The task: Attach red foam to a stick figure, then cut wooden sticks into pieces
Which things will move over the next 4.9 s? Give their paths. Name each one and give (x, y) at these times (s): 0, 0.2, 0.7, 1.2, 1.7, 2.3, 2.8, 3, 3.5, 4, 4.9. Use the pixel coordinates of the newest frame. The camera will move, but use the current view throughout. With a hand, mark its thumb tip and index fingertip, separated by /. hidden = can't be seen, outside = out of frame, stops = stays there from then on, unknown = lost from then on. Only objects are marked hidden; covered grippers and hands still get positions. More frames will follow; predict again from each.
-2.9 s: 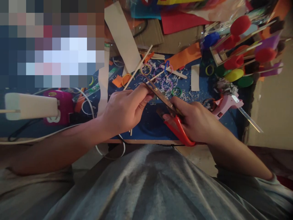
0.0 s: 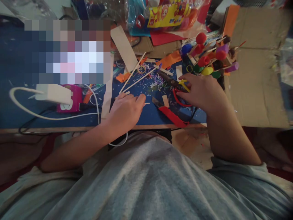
red utility knife: (170, 114) (170, 114) (168, 107) (158, 110) (158, 111) (157, 111) (156, 111) (156, 111) (154, 112) stops
left hand: (143, 103)/(141, 106) (141, 105)/(140, 108) (145, 108)/(144, 110) (144, 107)/(143, 111) (144, 108)/(144, 111) (144, 108)/(143, 113) (144, 108)/(143, 113) (144, 108)/(143, 114) (146, 108)/(147, 109) (146, 107)/(146, 113) (147, 107)/(145, 114)
right hand: (178, 93)/(177, 80) (179, 92)/(178, 85) (171, 113)/(162, 102) (165, 117)/(155, 103) (163, 118)/(154, 104) (163, 119)/(154, 104) (163, 118)/(154, 104) (163, 119)/(154, 104) (162, 119)/(152, 104) stops

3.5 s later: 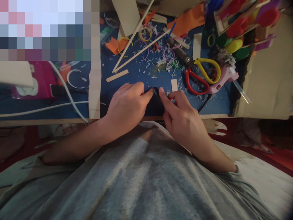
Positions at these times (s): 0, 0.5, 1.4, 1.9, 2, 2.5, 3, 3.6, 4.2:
left hand: (150, 95)/(149, 96) (150, 95)/(148, 101) (151, 94)/(146, 102) (149, 95)/(147, 102) stops
right hand: (168, 110)/(157, 90) (167, 110)/(155, 89) (166, 108)/(156, 88) (166, 108)/(156, 88) (167, 111)/(159, 91) (166, 110)/(158, 90) (166, 109)/(155, 89) (166, 108)/(154, 89) (168, 115)/(159, 96)

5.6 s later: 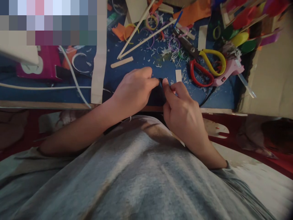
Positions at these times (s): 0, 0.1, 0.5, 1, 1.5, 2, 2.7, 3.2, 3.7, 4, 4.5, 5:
red utility knife: (163, 93) (162, 90) (164, 94) (175, 96) (172, 93) (167, 91) (166, 91) (165, 91) (161, 92) (162, 93) (164, 90) (162, 87)
left hand: (153, 85)/(151, 94) (153, 85)/(151, 94) (153, 84)/(152, 91) (155, 84)/(152, 92) (156, 82)/(155, 87) (157, 82)/(153, 90) (156, 82)/(152, 91) (154, 82)/(152, 91) (157, 80)/(149, 91) (153, 91)/(157, 80) (159, 102)/(157, 79) (161, 106)/(159, 78)
right hand: (169, 100)/(160, 80) (169, 98)/(161, 79) (170, 103)/(161, 82) (179, 104)/(170, 80) (176, 101)/(166, 77) (172, 101)/(160, 77) (171, 101)/(160, 77) (170, 100)/(156, 76) (166, 98)/(155, 77) (168, 97)/(158, 78) (170, 98)/(159, 76) (168, 92)/(152, 71)

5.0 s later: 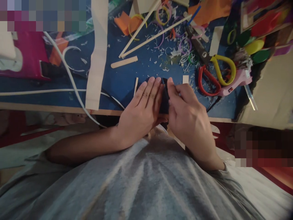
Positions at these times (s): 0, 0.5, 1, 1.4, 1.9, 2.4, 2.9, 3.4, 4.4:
red utility knife: (168, 95) (169, 97) (166, 94) (168, 96) (167, 93) (164, 89) (168, 94) (163, 85) (164, 87)
left hand: (164, 113)/(164, 84) (164, 112)/(164, 85) (166, 114)/(164, 84) (164, 113)/(163, 84) (160, 110)/(163, 85) (162, 111)/(163, 84) (159, 108)/(164, 85) stops
right hand: (174, 101)/(159, 76) (175, 106)/(163, 82) (174, 101)/(159, 77) (175, 101)/(163, 79) (175, 104)/(161, 80) (171, 96)/(158, 73) (174, 107)/(164, 84) (172, 100)/(158, 70) (171, 96)/(157, 75)

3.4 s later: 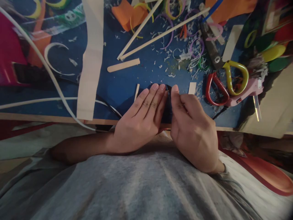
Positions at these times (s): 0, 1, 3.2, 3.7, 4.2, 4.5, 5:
scissors with red and yellow handles: (218, 65) (218, 65) outside outside (263, 107) (288, 111) outside
red utility knife: (170, 101) (172, 102) (218, 109) stops
short wooden stick: hidden hidden hidden hidden (195, 19) (193, 31) outside
right hand: (176, 112)/(165, 80) (176, 108)/(162, 83) (263, 76)/outside outside/(238, 69) outside/(215, 99) outside/(221, 110) outside/(232, 118)

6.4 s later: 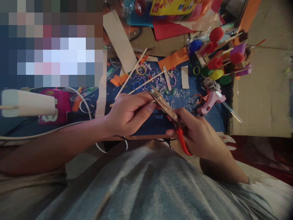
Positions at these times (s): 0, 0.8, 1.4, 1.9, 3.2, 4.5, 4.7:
scissors with red and yellow handles: (176, 120) (179, 123) (181, 124) (176, 116) (180, 90) (178, 92) (178, 92)
short wooden stick: (153, 101) (155, 100) (156, 98) (154, 93) (151, 95) (127, 120) (127, 120)
left hand: (158, 106)/(151, 116) (158, 103)/(152, 113) (162, 102)/(155, 113) (159, 97)/(157, 108) (151, 104)/(157, 90) (122, 128)/(130, 112) (123, 128)/(130, 109)
right hand: (161, 130)/(170, 122) (164, 133)/(174, 133) (165, 134)/(171, 134) (169, 118)/(174, 121) (181, 100)/(182, 84) (134, 131)/(130, 109) (132, 131)/(130, 107)

